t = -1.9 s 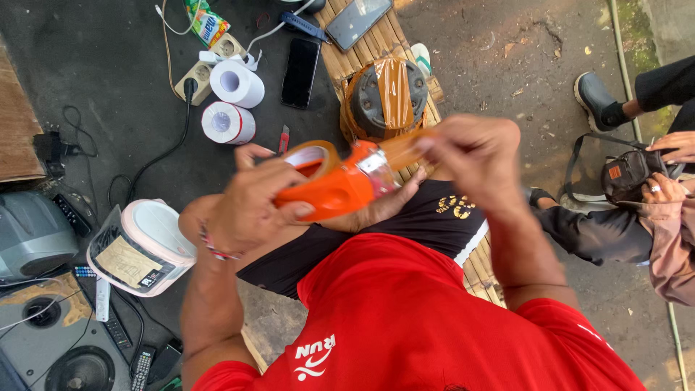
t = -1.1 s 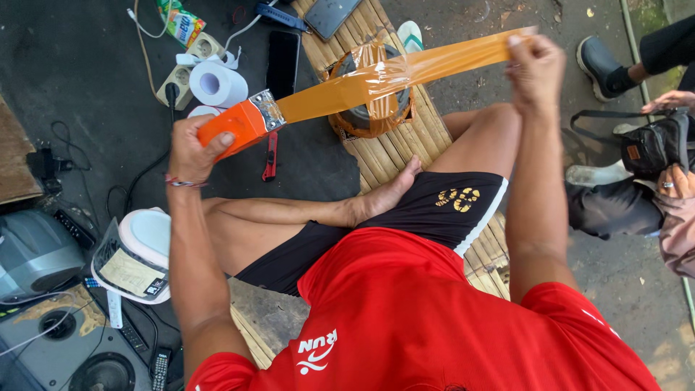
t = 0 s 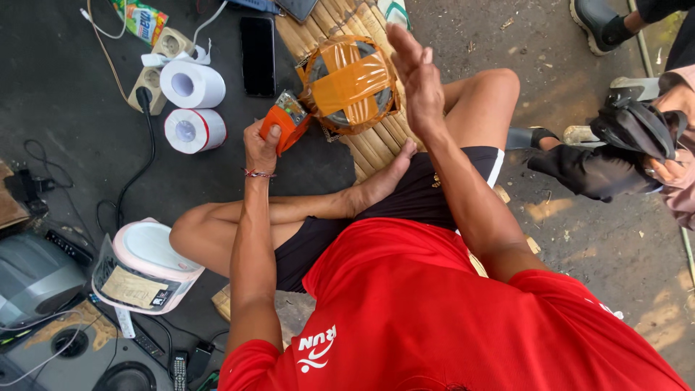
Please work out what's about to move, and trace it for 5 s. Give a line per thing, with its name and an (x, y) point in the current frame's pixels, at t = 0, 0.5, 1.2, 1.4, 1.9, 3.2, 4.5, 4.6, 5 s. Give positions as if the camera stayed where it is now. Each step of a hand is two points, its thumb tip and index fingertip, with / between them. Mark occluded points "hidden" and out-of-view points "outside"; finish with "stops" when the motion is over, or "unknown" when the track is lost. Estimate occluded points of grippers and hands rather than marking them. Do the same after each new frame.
orange tape dispenser with brown tape: (286, 122) (293, 122) (275, 153) (294, 138) (313, 114) (267, 166) stops
potted plant in taped cardboard sleeve: (350, 83) (350, 83) (359, 83) (354, 82) (377, 65) (352, 84) (369, 85) (371, 79) (376, 99)
left hand: (276, 127)/(281, 135) (286, 125)/(287, 135) (280, 155)/(266, 171) (304, 135)/(280, 149) (323, 111)/(295, 121) (296, 118)/(266, 90) (308, 81)/(326, 60) (308, 79)/(326, 59) (313, 87)/(325, 64)
right hand: (423, 62)/(397, 37) (432, 50)/(419, 40) (348, 102)/(333, 70) (344, 103)/(330, 66) (348, 129)/(328, 105) (341, 25)/outside (386, 19)/(367, 41) (387, 20)/(370, 45) (405, 38)/(364, 64)

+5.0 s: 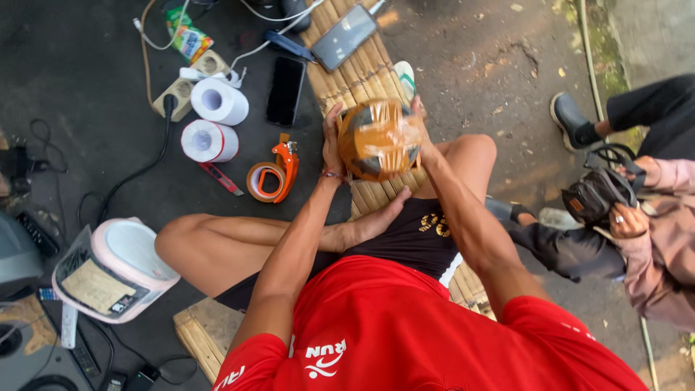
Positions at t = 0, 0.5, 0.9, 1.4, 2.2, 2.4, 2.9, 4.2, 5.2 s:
orange tape dispenser with brown tape: (274, 175) (274, 175) (274, 175) (274, 175) (274, 175) (274, 175) (274, 175) (265, 171) (391, 212)
potted plant in taped cardboard sleeve: (378, 139) (354, 195) (347, 161) (339, 120) (332, 132) (334, 139) (339, 144) (327, 105) (342, 127)
left hand: (326, 118)/(339, 103) (300, 171)/(331, 159) (314, 166)/(278, 128) (219, 294)/(198, 294) (272, 306)/(246, 316) (278, 303)/(247, 316) (281, 305)/(244, 321) (281, 181)/(265, 181) (395, 231)/(378, 224)
right hand: (411, 94)/(372, 108) (388, 158)/(351, 127) (370, 134)/(353, 136) (340, 110)/(332, 64) (371, 148)/(373, 93) (364, 142)/(356, 104) (354, 114)/(351, 113) (380, 150)/(387, 77) (396, 161)/(390, 158)

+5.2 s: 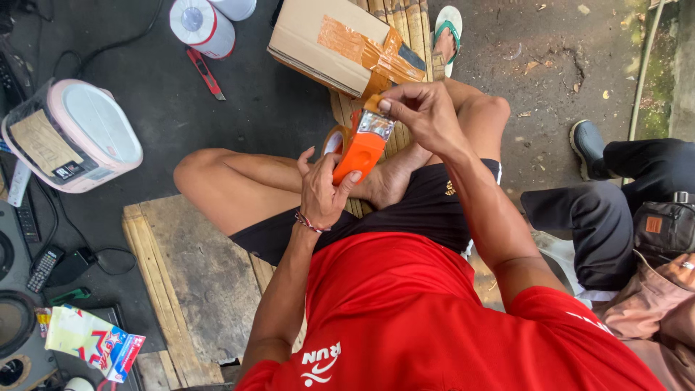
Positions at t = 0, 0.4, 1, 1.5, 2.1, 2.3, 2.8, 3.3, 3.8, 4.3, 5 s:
orange tape dispenser with brown tape: (358, 150) (349, 119) (340, 113) (339, 115) (367, 81) (364, 87) (344, 112) (368, 49) (390, 4) (378, 34) (356, 89)
potted plant in taped cardboard sleeve: (342, 49) (342, 49) (345, 44) (339, 37) (355, 24) (354, 21) (349, 31) (367, 45) (371, 11) (374, 21) (370, 72)
left hand: (355, 171)/(344, 163) (349, 138)/(335, 131) (343, 125)/(333, 136) (340, 124)/(328, 133) (365, 96)/(352, 106) (362, 98)/(351, 108) (343, 120)/(333, 122) (367, 56)/(358, 73) outside/(365, 24) (372, 42)/(355, 66) (353, 97)/(341, 109)
right hand: (384, 102)/(379, 99) (397, 3)/(397, 10) (380, 0)/outside (369, 95)/(394, 11) (380, 95)/outside (369, 81)/outside (369, 81)/outside (392, 61)/(394, 6) (378, 67)/outside (389, 53)/outside (397, 66)/(402, 24)

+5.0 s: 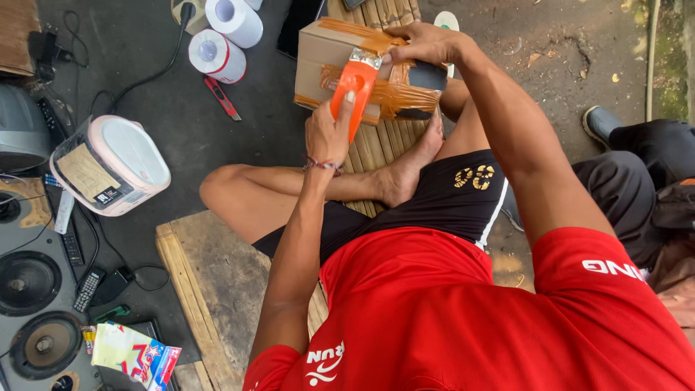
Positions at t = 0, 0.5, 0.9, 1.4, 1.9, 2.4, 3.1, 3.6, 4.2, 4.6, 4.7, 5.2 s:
orange tape dispenser with brown tape: (354, 89) (366, 45) (366, 43) (347, 115) (360, 51) (386, 18) (363, 99) (400, 36) (407, 24) (400, 27) (400, 27) (363, 69)
potted plant in taped cardboard sleeve: (367, 74) (349, 45) (345, 50) (348, 47) (369, 53) (360, 28) (366, 45) (371, 32) (381, 27) stops
left hand: (352, 96)/(344, 111) (363, 35)/(347, 68) (365, 42)/(349, 67) (345, 121)/(339, 134) (356, 56)/(351, 78) (386, 4)/(366, 37) (361, 97)/(359, 111) (397, 35)/(376, 56) outside/(387, 15) (402, 12)/(379, 23) (399, 9)/(378, 12) (358, 80)/(342, 99)
right hand: (393, 65)/(393, 27) (371, 100)/(401, 3) (378, 98)/(397, 12) (379, 87)/(390, 11) (391, 54)/(395, 17) (385, 63)/outside (389, 75)/(405, 7) (386, 87)/(434, 2) (384, 66)/(435, 7) (379, 75)/(426, 7) (379, 76)/(424, 9) (385, 75)/(426, 8)

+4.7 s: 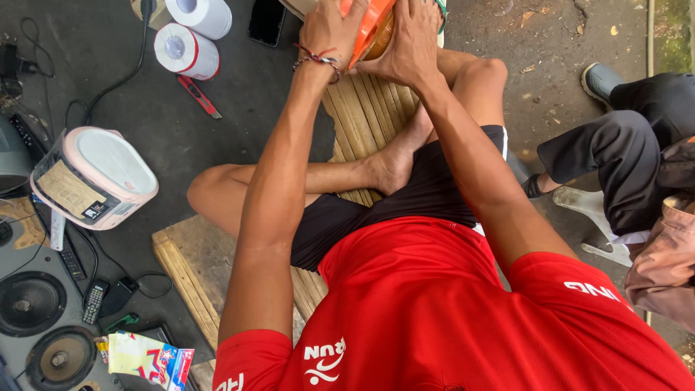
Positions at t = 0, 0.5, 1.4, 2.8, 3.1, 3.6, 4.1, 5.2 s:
orange tape dispenser with brown tape: (369, 17) (331, 72) (283, 124) (300, 123) stops
potted plant in taped cardboard sleeve: (345, 20) (346, 16) (352, 23) (371, 79) (373, 83) (352, 52) (341, 43) (351, 33)
left hand: outside (329, 83)/(315, 103) (308, 128)/(275, 128) (373, 138)/(330, 85) (371, 135)/(335, 85) (386, 112)/(322, 71) (378, 99)/(334, 64) (316, 91)/(299, 85)
right hand: (354, 69)/outside (360, 68)/outside (368, 83)/(411, 4) (407, 121)/(407, 46) (407, 120)/(405, 51) (380, 119)/(405, 41) (371, 101)/(402, 27) (383, 105)/(417, 28)

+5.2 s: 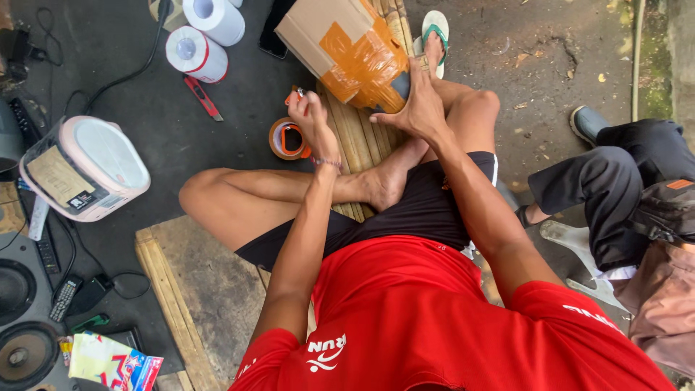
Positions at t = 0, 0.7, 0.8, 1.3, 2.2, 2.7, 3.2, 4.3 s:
potted plant in taped cardboard sleeve: (350, 49) (342, 49) (337, 46) (348, 55) (356, 78) (373, 85) (374, 84) (392, 80)
left hand: (310, 99)/(294, 92) (301, 63)/(301, 61) (319, 61)/(301, 56) (357, 65)/(303, 50) (367, 131)/(340, 103) (404, 145)/(325, 105) (395, 134)/(332, 100) (402, 133)/(348, 94)
right hand: (373, 121)/(412, 53) (365, 112)/(401, 43) (368, 111)/(397, 44) (371, 110)/(395, 51) (386, 139)/(398, 74) (393, 114)/(392, 80) (392, 116)/(391, 87) (381, 105)/(400, 81)

